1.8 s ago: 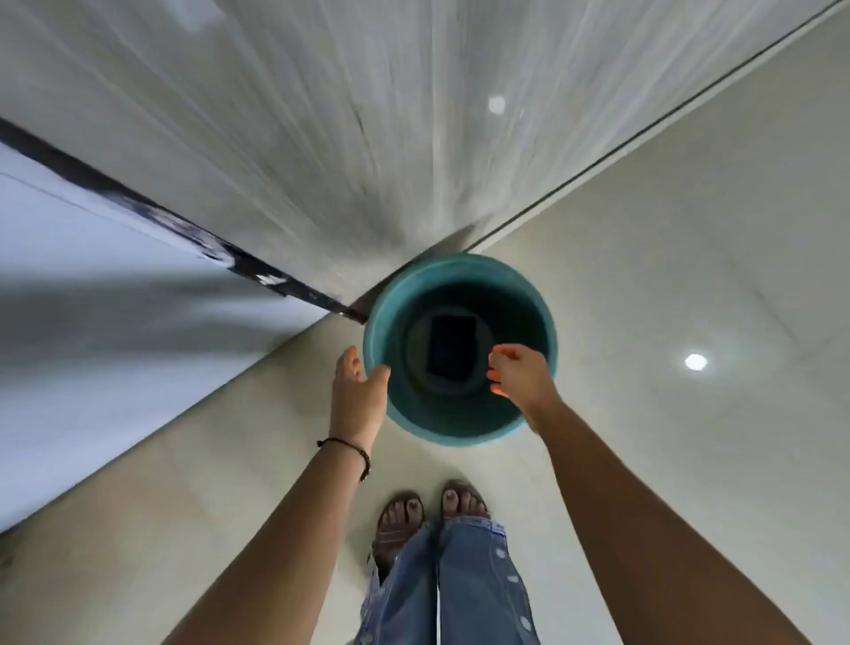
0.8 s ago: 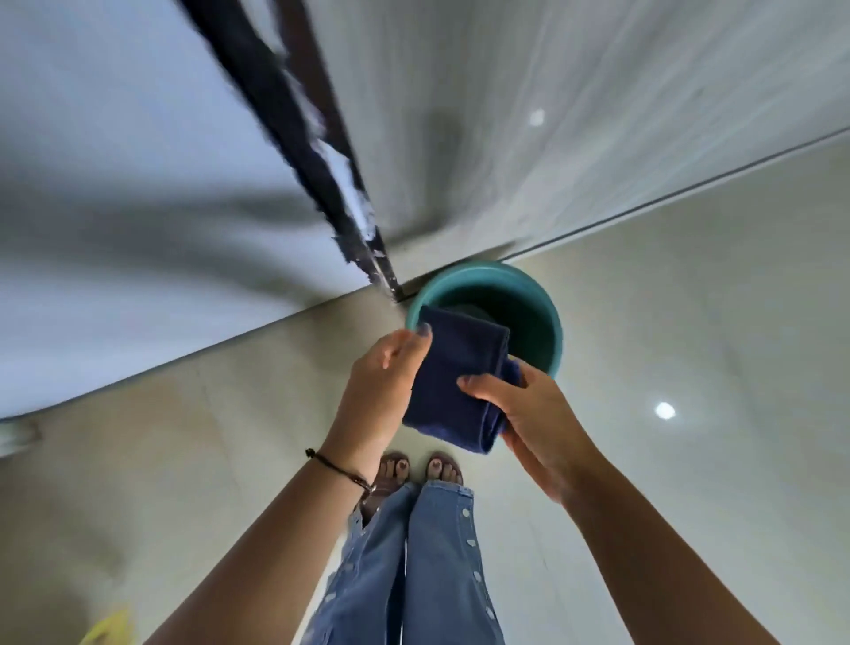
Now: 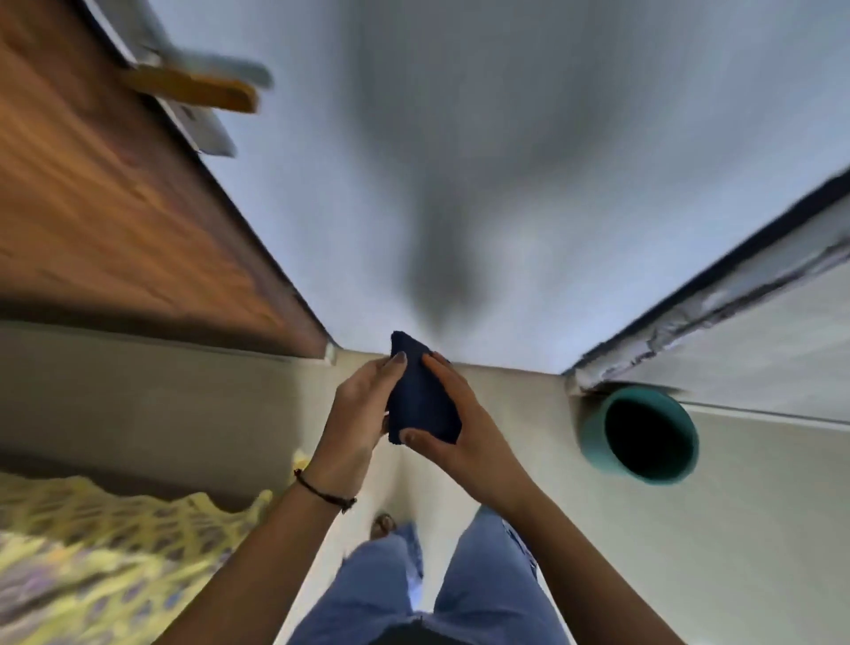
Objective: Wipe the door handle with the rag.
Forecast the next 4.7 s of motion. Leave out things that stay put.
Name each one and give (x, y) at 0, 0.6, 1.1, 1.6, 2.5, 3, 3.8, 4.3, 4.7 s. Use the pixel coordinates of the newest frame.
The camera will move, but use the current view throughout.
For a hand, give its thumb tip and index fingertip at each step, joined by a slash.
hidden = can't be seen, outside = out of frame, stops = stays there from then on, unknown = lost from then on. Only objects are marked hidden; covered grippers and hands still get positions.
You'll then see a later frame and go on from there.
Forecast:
dark blue rag: (420, 391) (223, 137) (149, 83) (171, 96) (247, 124) (184, 119) (284, 134) (147, 80) (176, 93)
left hand: (402, 360)/(414, 362) (56, 99)/(0, 37) (38, 15)/outside (42, 23)/outside (67, 62)/outside (70, 65)/outside (63, 65)/outside (64, 69)/outside (61, 73)/outside
right hand: (399, 433)/(422, 355) (198, 172)/(231, 93) (171, 116)/(147, 52) (181, 106)/(168, 58) (233, 116)/(244, 82) (178, 118)/(191, 114) (251, 116)/(283, 121) (118, 90)/(145, 43) (158, 101)/(183, 63)

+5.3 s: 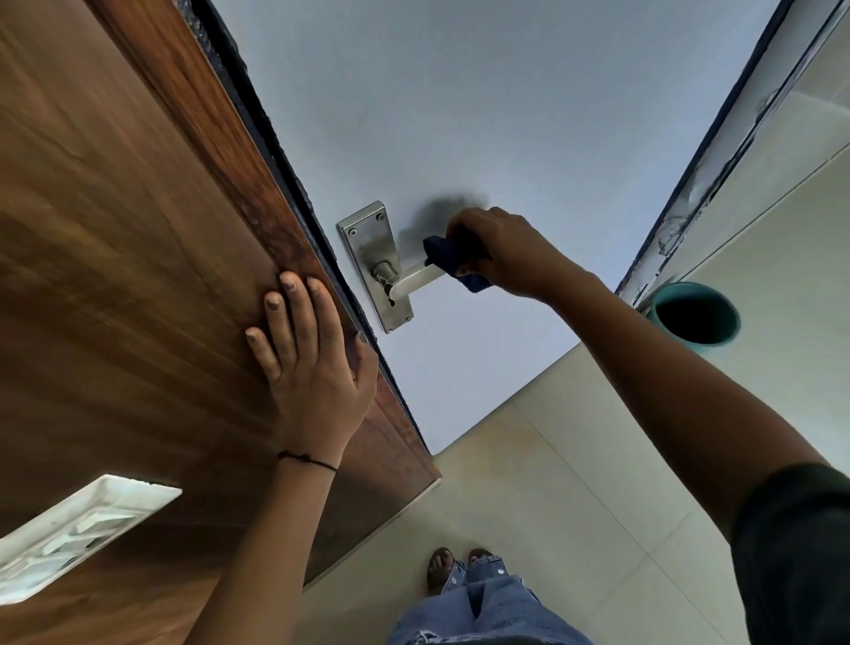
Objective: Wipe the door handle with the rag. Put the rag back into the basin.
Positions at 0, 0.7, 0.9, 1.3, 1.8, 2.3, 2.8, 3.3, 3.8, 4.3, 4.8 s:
dark blue rag: (456, 258) (479, 270) (448, 290) (405, 317) (396, 320) (406, 327) (499, 285) (531, 328) (792, 313) outside (804, 259)
left hand: (350, 329)/(300, 276) (349, 328)/(301, 277) (350, 329)/(302, 278) (350, 329)/(302, 279) (350, 329)/(303, 280) (352, 328)/(303, 280) (356, 329)/(309, 278) (491, 348)/(497, 292) (769, 306)/(765, 302) outside (799, 260)/(766, 260)
right hand: (463, 262)/(458, 241) (479, 250)/(465, 242) (455, 272)/(440, 261) (418, 298)/(400, 285) (405, 295)/(385, 299) (403, 308)/(390, 313) (502, 257)/(488, 260) (535, 300)/(527, 295) (812, 285)/(809, 282) outside (828, 255)/(832, 261)

